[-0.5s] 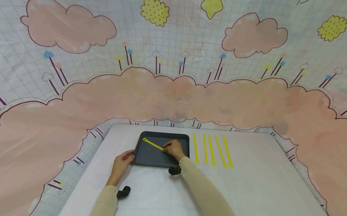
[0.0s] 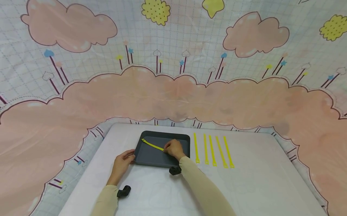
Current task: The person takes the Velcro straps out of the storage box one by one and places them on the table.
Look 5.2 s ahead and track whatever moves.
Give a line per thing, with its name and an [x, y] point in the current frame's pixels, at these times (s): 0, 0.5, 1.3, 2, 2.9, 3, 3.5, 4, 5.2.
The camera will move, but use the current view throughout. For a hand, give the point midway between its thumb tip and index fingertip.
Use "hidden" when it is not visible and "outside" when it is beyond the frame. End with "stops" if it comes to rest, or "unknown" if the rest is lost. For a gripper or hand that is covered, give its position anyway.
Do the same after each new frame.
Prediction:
yellow Velcro strap: [157, 147] [156, 148] [155, 148] [161, 146] [168, 140] [169, 140] [177, 134] [186, 130] [222, 131]
right hand: [160, 150] [161, 151] [162, 150] [161, 149] [166, 143] [167, 142] [175, 138] [184, 134] [219, 139]

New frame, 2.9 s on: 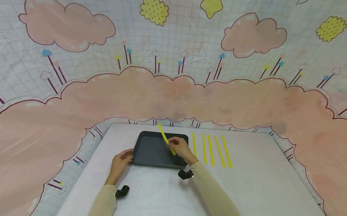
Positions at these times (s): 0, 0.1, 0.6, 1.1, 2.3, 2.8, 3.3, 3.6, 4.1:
yellow Velcro strap: [166, 140] [168, 140] [176, 134] [185, 130] [220, 131] [229, 141] [234, 146] [235, 150] [234, 151]
right hand: [164, 143] [165, 142] [174, 138] [183, 135] [217, 139] [226, 145] [232, 148] [233, 151] [234, 153]

